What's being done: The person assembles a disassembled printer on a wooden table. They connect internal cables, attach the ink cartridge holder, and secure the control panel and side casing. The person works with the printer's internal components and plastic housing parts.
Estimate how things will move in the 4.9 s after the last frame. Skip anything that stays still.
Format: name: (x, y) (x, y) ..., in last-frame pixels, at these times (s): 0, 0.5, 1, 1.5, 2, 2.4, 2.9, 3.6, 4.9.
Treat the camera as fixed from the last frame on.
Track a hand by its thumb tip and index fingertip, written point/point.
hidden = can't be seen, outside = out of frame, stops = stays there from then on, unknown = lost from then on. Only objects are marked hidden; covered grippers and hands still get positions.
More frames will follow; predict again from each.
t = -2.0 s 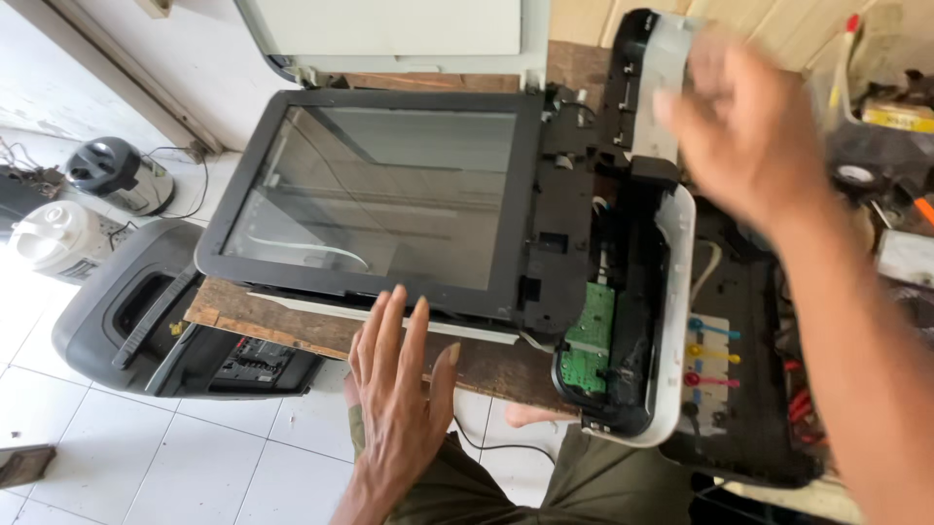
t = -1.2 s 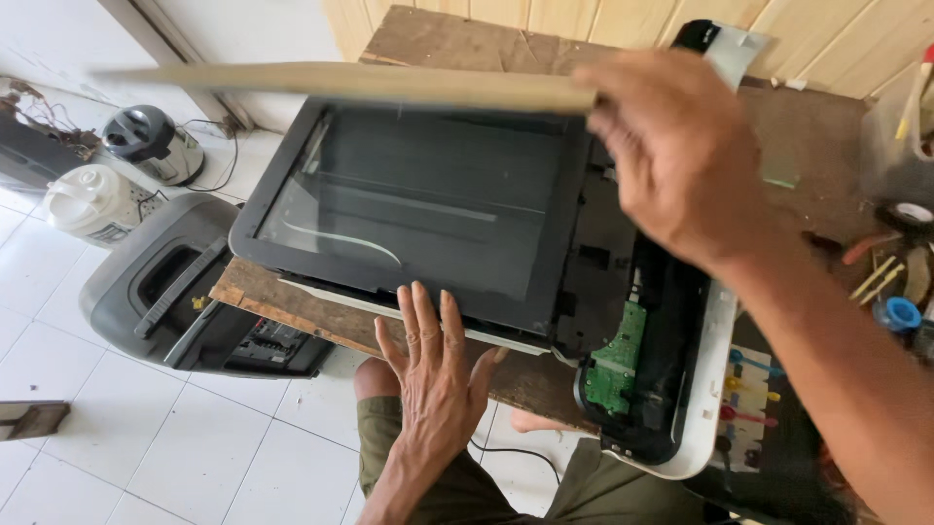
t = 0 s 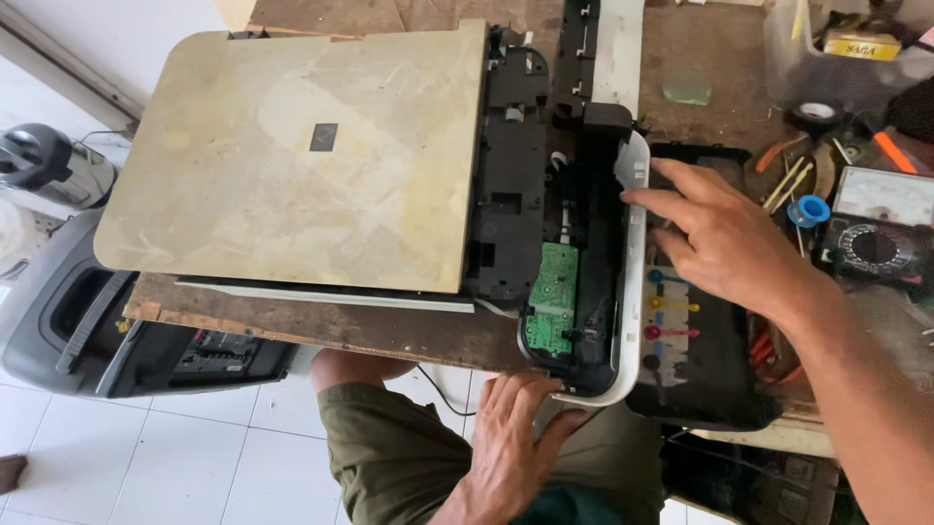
white and black side casing with ink tanks: (628, 270) (648, 264) (648, 259) (686, 266) (707, 255) (700, 263) (690, 265) (661, 280) (661, 280)
black control panel with green circuit board: (566, 270) (569, 263) (577, 266) (566, 265) (573, 268) (613, 269) (597, 276) (661, 191) (637, 86)
left hand: (582, 421)/(560, 395) (535, 382)/(518, 345) (551, 337)/(544, 327) (528, 343)/(521, 331) (574, 365)/(543, 339) (611, 378)/(589, 342) (602, 380)/(579, 342) (679, 386)/(641, 363) (339, 317)/(286, 311)
right hand: (665, 246)/(630, 205) (690, 232)/(666, 200) (645, 266)/(658, 198) (707, 256)/(701, 187) (740, 244)/(729, 181) (712, 250)/(728, 195) (703, 258)/(728, 197) (681, 309)/(691, 205) (657, 89)/(679, 35)

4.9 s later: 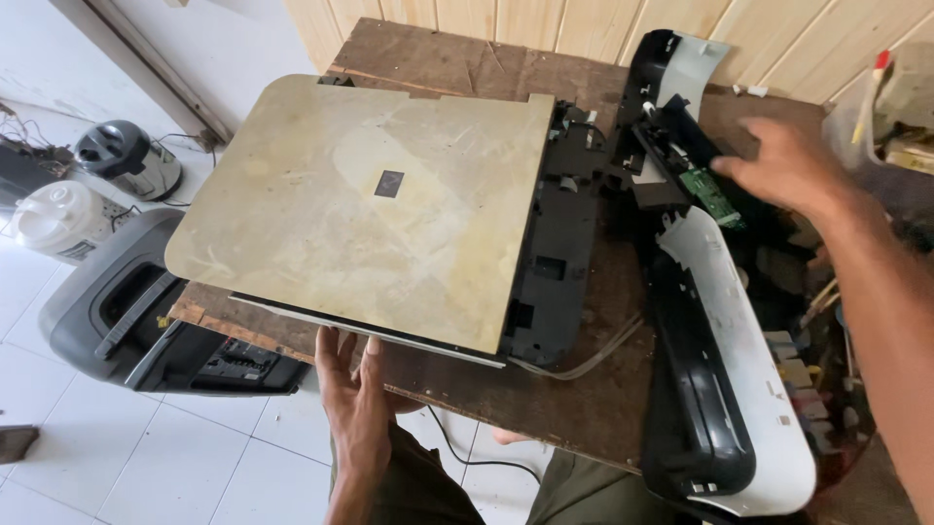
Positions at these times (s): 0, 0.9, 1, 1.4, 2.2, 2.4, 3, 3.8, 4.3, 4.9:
printer body with beige scanner lid: (391, 219) (388, 219) (388, 217) (387, 215) (427, 196) (419, 193) (434, 197) (447, 192) (459, 212) (459, 212)
white and black side casing with ink tanks: (722, 357) (722, 357) (722, 357) (722, 357) (722, 357) (722, 357) (793, 380) (839, 184) (839, 238) (779, 323)
black control panel with green circuit board: (693, 172) (712, 179) stops
left hand: (373, 352)/(322, 335) (371, 336)/(318, 327) (370, 335)/(318, 326) (364, 327)/(314, 315) (327, 260)/(335, 226) (315, 283)/(292, 263) (453, 384)/(378, 339) (453, 391)/(374, 339) (491, 411)/(404, 365) outside
right hand: (710, 174)/(736, 126) (568, 132)/(580, 102) (571, 133)/(579, 83) (572, 127)/(546, 99) (608, 185)/(617, 142) (661, 201)/(680, 150) (800, 264)/(823, 257) (896, 71)/(898, 80) (857, 92)/outside (856, 33)/(916, 55)

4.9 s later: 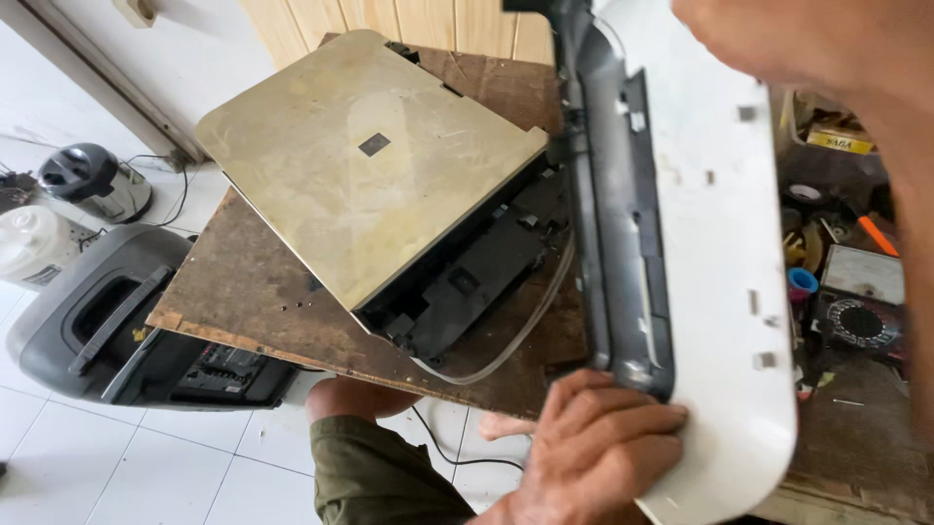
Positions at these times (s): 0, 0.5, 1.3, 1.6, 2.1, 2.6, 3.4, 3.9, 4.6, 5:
printer body with beige scanner lid: (391, 190) (391, 190) (449, 192) (454, 191) (427, 186) (406, 198) (400, 211) (402, 211) (407, 219) (407, 223)
white and black side casing with ink tanks: (686, 255) (337, 171) (273, 170) stops
left hand: (663, 488)/(681, 449) (362, 282)/(328, 254) (382, 316)/(344, 302) (376, 295)/(324, 275) (301, 264)/(299, 250) (268, 237)/(277, 238) (280, 302)/(276, 282) (280, 300)/(274, 285) (413, 315)/(414, 295) (412, 312)/(416, 300)
right hand: (747, 22)/(789, 35) (626, 32)/outside (566, 145)/(554, 131) (549, 146)/(538, 132) (562, 205)/(552, 171) (557, 248)/(552, 214) (551, 261)/(552, 255) (554, 258)/(554, 252) (546, 257)/(552, 253) (548, 265)/(552, 248)

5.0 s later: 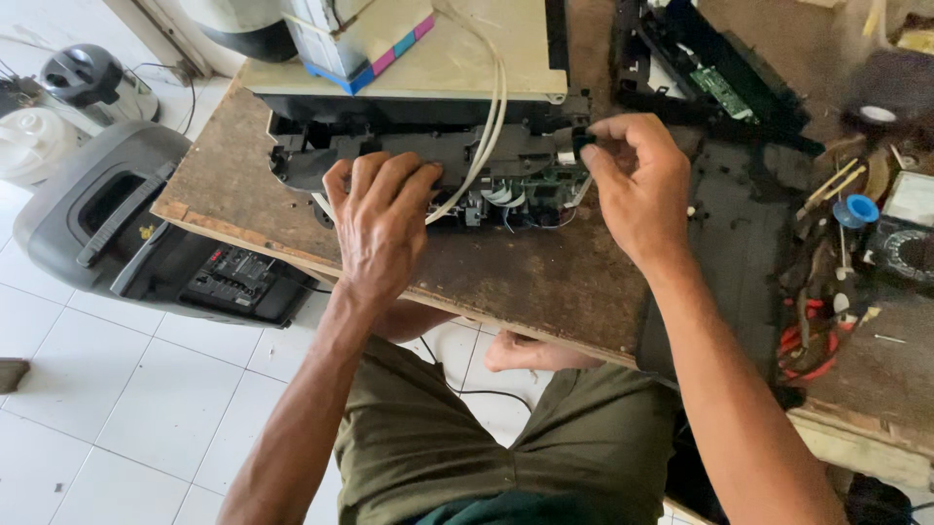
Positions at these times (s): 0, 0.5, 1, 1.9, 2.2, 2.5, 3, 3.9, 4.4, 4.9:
printer body with beige scanner lid: (438, 88) (428, 95) (434, 108) (439, 98) (468, 55) (499, 6) outside outside (491, 1) (493, 6)
left hand: (438, 189)/(442, 178) (443, 182)/(443, 173) (447, 179)/(442, 169) (446, 190)/(442, 181) (440, 192)/(442, 180) (489, 203)/(494, 169) (558, 155)/(563, 143) (558, 147)/(558, 146) (554, 157)/(557, 144) (551, 157)/(550, 148)
right hand: (591, 155)/(598, 134) (539, 219)/(535, 186) (488, 228)/(493, 180) (585, 205)/(595, 183) (595, 164)/(599, 130) (575, 159)/(581, 139) (572, 171)/(574, 161) (581, 183)/(575, 164) (610, 150)/(597, 156) (600, 151)/(601, 121)

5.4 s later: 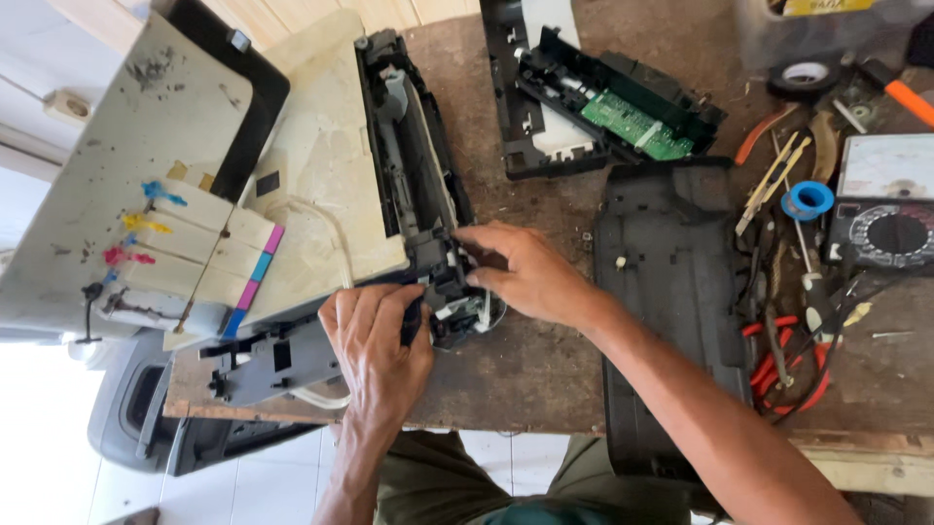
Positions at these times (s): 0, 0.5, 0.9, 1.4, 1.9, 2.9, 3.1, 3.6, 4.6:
printer body with beige scanner lid: (321, 204) (323, 202) (322, 207) (328, 214) (289, 255) stops
white and black side casing with ink tanks: (143, 168) (143, 168) (143, 168) (143, 168) (143, 168) (143, 168) (143, 168) (203, 190) (338, 500)
left hand: (424, 309)/(423, 298) (435, 310)/(437, 300) (462, 330)/(441, 302) (466, 339)/(446, 302) (315, 424)/(278, 408) (157, 420)/(125, 406) (61, 381)/outside (78, 282)/(37, 257) outside
right hand: (471, 287)/(454, 243) (478, 284)/(460, 250) (483, 285)/(463, 244) (489, 282)/(464, 236) (468, 306)/(453, 268) (476, 329)/(474, 292) (458, 319)/(459, 278) (496, 302)/(501, 258) (538, 442)/(495, 393)

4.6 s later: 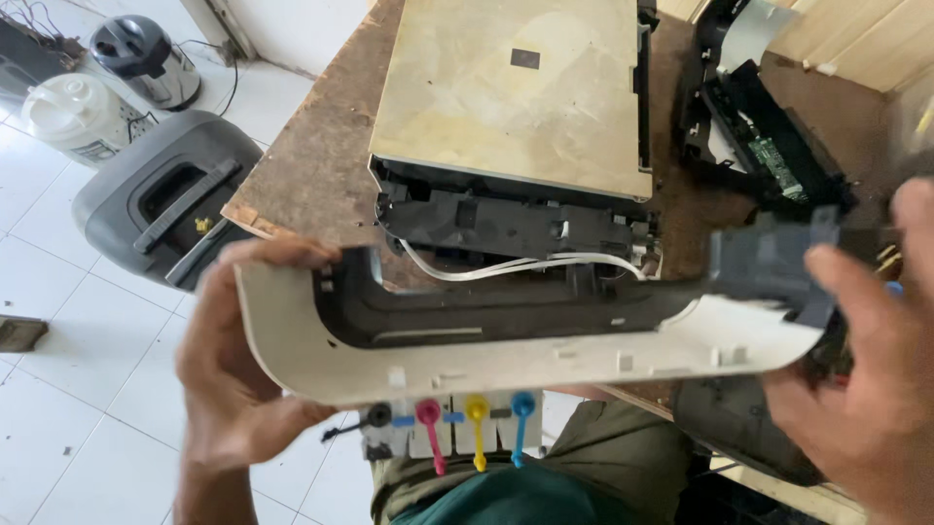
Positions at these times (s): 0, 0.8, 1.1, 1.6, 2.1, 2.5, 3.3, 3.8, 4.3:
white and black side casing with ink tanks: (518, 343) (498, 305) (494, 303) (491, 287) (504, 286) (512, 288) (466, 307) (466, 322) (451, 327)
left hand: (342, 401)/(307, 264) (398, 318)/(379, 241) (400, 302)/(376, 220) (397, 272)/(369, 197) (408, 282)/(377, 196) (401, 275)/(375, 196) (386, 306)/(351, 226) (387, 317)/(361, 234) (379, 326)/(354, 243)
right hand: (761, 356)/(808, 288) (630, 331)/(672, 273) (611, 327)/(663, 274) (599, 302)/(649, 257) (579, 304)/(654, 244) (575, 298)/(660, 241) (570, 326)/(652, 270) (634, 353)/(667, 292) (644, 268)/(642, 248)

